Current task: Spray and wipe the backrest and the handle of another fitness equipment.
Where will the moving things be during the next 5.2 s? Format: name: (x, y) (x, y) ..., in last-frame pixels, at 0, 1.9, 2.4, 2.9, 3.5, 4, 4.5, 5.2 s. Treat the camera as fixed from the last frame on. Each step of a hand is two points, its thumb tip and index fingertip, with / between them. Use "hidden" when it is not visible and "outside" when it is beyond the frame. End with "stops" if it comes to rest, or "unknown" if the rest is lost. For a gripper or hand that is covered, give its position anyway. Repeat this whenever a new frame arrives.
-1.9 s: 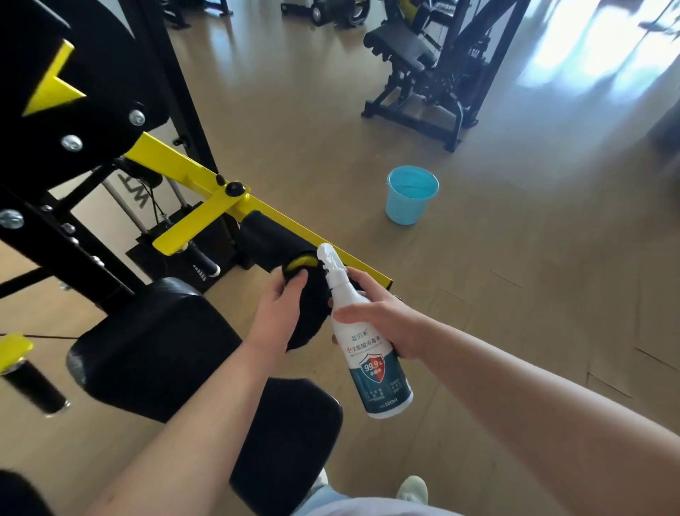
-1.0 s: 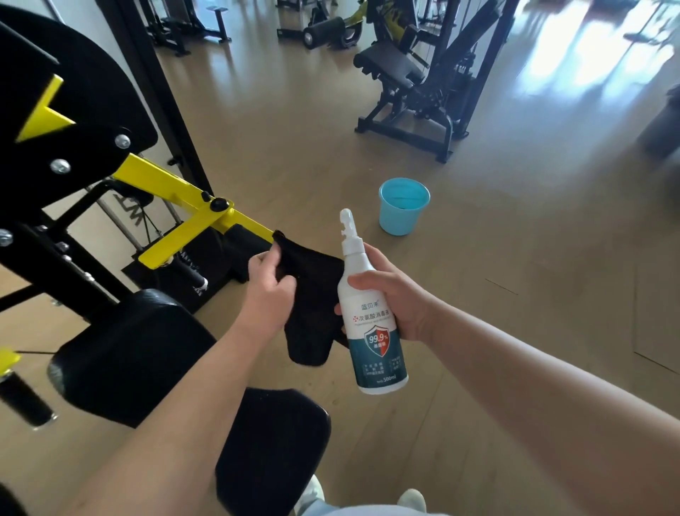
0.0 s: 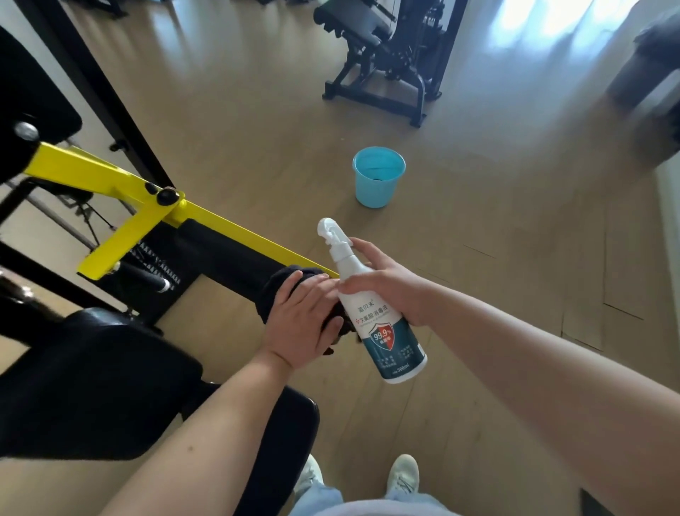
white and teal spray bottle: (373, 311) (304, 346) (358, 369) (376, 337) (383, 338) (359, 341) (342, 352) (288, 337)
dark gray and yellow cloth: (297, 296) hidden (248, 285) (291, 301) (290, 299) (287, 298) (269, 296) (186, 255)
right hand: (339, 291)/(339, 244) (260, 336)/(254, 282) (316, 354)/(299, 296) (345, 321)/(323, 270) (350, 321)/(330, 269) (325, 325)/(305, 273) (305, 339)/(287, 280) (248, 327)/(244, 269)

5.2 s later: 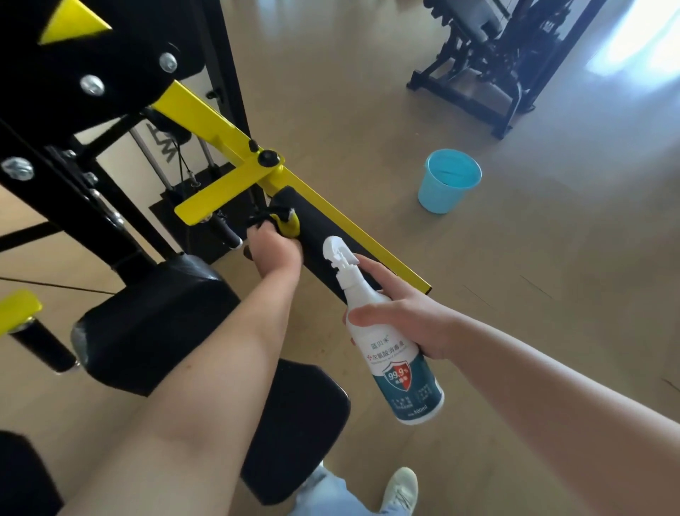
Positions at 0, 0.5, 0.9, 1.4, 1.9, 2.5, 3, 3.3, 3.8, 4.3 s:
white and teal spray bottle: (382, 343) (386, 344) (402, 358) (493, 439) (526, 460) (498, 441) outside outside (325, 412) (264, 287)
dark gray and yellow cloth: (276, 223) (319, 277) (281, 253) (387, 343) (379, 338) (368, 311) outside (302, 495) (229, 424) (176, 298)
left hand: (275, 236)/(272, 224) (330, 286)/(333, 285) (312, 281)/(314, 268) (406, 354)/(409, 342) (414, 340)/(398, 301) (420, 340)/(425, 321) (390, 440)/(398, 441) (278, 472)/(300, 474) (233, 374)/(214, 364) (140, 224)/(124, 219)
right hand: (347, 321)/(346, 256) (353, 319)/(351, 258) (372, 329)/(373, 267) (463, 413)/(444, 326) (499, 437)/(474, 339) (472, 414)/(454, 326) (442, 507)/(410, 407) (348, 487)/(331, 426) (268, 396)/(267, 319) (214, 258)/(220, 229)

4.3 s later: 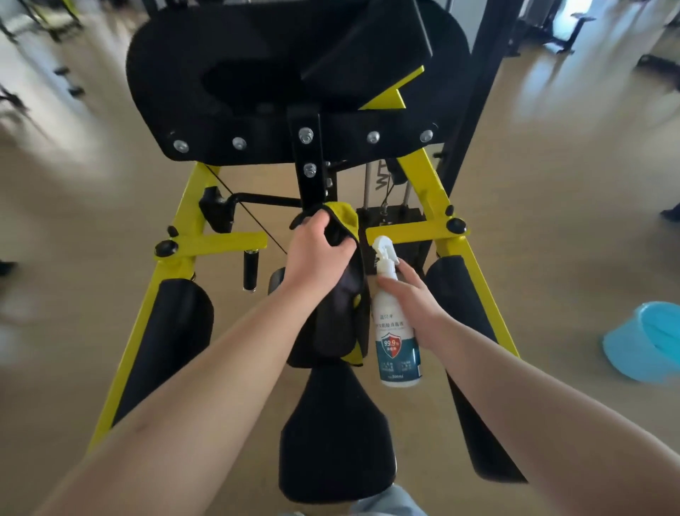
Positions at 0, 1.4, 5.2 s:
white and teal spray bottle: (393, 321) (432, 296) (448, 245)
dark gray and yellow cloth: (338, 289) (361, 279) (406, 289)
left hand: (349, 232)/(343, 225) (376, 195)/(370, 201) (406, 271)/(408, 286)
right hand: (374, 278)/(388, 259) (399, 252)/(419, 230) (419, 244)/(397, 210)

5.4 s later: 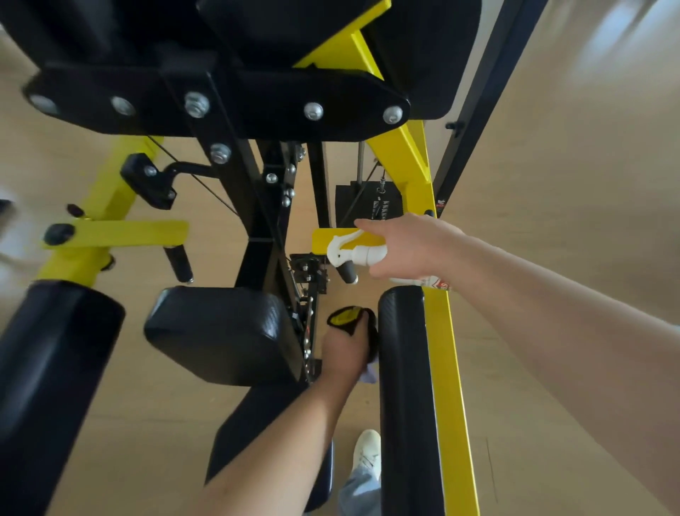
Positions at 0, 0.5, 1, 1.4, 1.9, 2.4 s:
white and teal spray bottle: (402, 268) (384, 288) (274, 270) (198, 268) (205, 265) (220, 277)
dark gray and yellow cloth: (356, 330) (314, 323) (181, 339) (92, 325) (49, 278) (118, 299)
left hand: (365, 311)/(368, 325) (309, 280)/(315, 284) (106, 246)/(114, 249) outside (54, 272)/(51, 259) (97, 283)/(101, 263)
right hand: (370, 262)/(355, 211) (334, 264)/(316, 211) (191, 253)/(193, 181) (119, 266)/(119, 197) (149, 276)/(147, 229) (169, 296)/(177, 271)

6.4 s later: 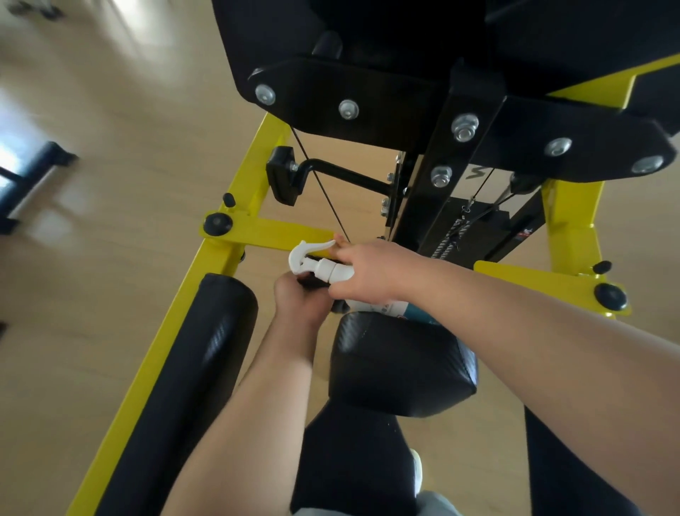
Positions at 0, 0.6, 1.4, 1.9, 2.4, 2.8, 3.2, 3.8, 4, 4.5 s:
white and teal spray bottle: (374, 298) (360, 277) (371, 398) outside outside outside outside outside outside outside
dark gray and yellow cloth: (313, 283) (306, 335) (293, 378) outside outside (322, 513) (336, 480) (342, 489) (340, 472) (294, 477)
left hand: (308, 266)/(325, 254) (298, 303)/(310, 298) (305, 372)/(299, 359) outside/(331, 496) outside/(330, 510) (314, 494)/(311, 490) (319, 514)/(333, 504) outside/(337, 488) (344, 479)/(327, 479) (295, 460)/(292, 431)
right hand: (330, 287)/(321, 244) (332, 287)/(332, 266) (339, 401)/(349, 386) outside outside/(397, 504) outside outside/(378, 511) (380, 502)/(380, 498) (380, 508)/(372, 515) outside

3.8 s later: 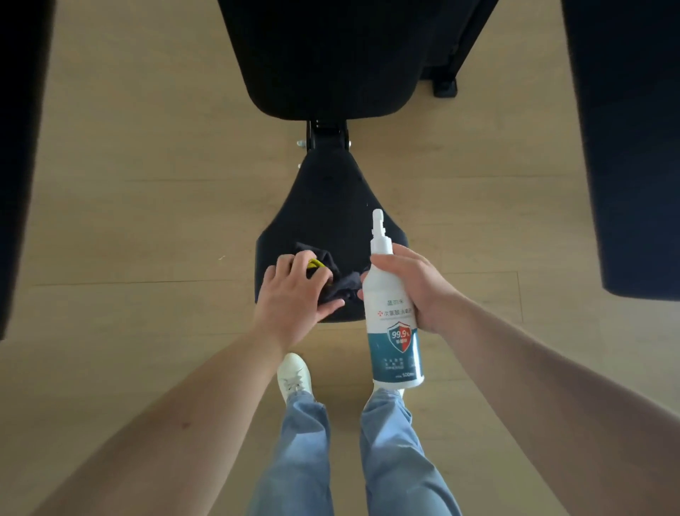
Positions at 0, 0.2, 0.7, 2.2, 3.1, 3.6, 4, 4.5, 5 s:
white and teal spray bottle: (390, 311) (397, 320) (347, 357) (442, 371) (426, 358) (446, 353) (370, 351) (315, 330) (396, 328)
dark gray and yellow cloth: (324, 277) (315, 252) (257, 270) (407, 262) (367, 297) (397, 280) (282, 289) (264, 284) (282, 268)
left hand: (339, 300)/(319, 279) (321, 256)/(302, 267) (252, 248)/(239, 220) (422, 277)/(409, 266) (377, 306)/(358, 308) (407, 303)/(393, 304) (304, 304)/(292, 309) (281, 281)/(277, 290) (306, 269)/(298, 275)
right hand: (370, 261)/(370, 261) (372, 269)/(364, 282) (296, 320)/(302, 306) (428, 309)/(426, 309) (407, 300)/(404, 296) (426, 297)/(422, 292) (339, 299)/(336, 289) (289, 271)/(295, 282) (383, 269)/(384, 275)

